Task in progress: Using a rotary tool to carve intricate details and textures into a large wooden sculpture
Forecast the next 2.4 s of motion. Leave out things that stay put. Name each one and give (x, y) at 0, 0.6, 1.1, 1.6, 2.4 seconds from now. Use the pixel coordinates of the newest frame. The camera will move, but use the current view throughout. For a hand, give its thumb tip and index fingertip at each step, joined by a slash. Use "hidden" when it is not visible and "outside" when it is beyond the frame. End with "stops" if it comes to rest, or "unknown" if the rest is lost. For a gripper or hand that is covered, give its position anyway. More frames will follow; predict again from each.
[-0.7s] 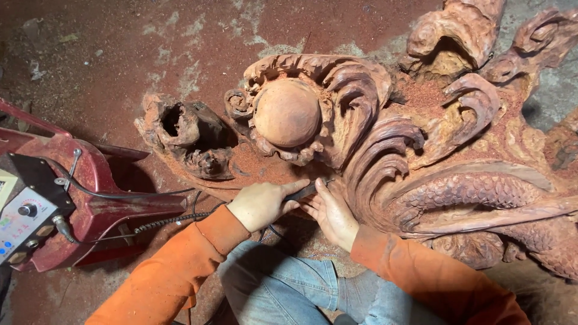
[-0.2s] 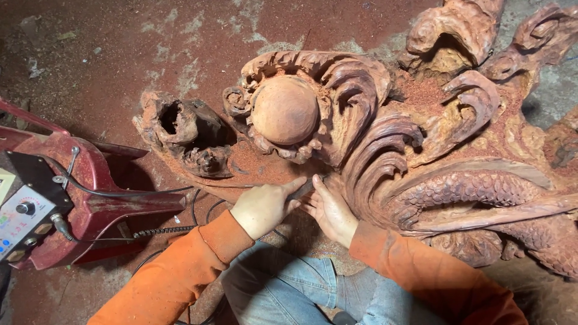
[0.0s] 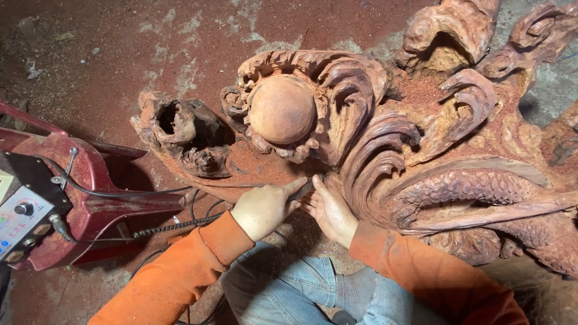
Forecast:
black rotary carving handpiece with coiled cord: (302, 190) (269, 259) (187, 315) outside (365, 238)
left hand: (296, 202)/(302, 181) (265, 286)/(265, 254) outside/(182, 309) outside (373, 249)/(357, 217)
right hand: (316, 176)/(303, 183) (337, 253)/(343, 257) (391, 289)/(397, 285) (405, 302)/(405, 284) (341, 210)/(353, 223)

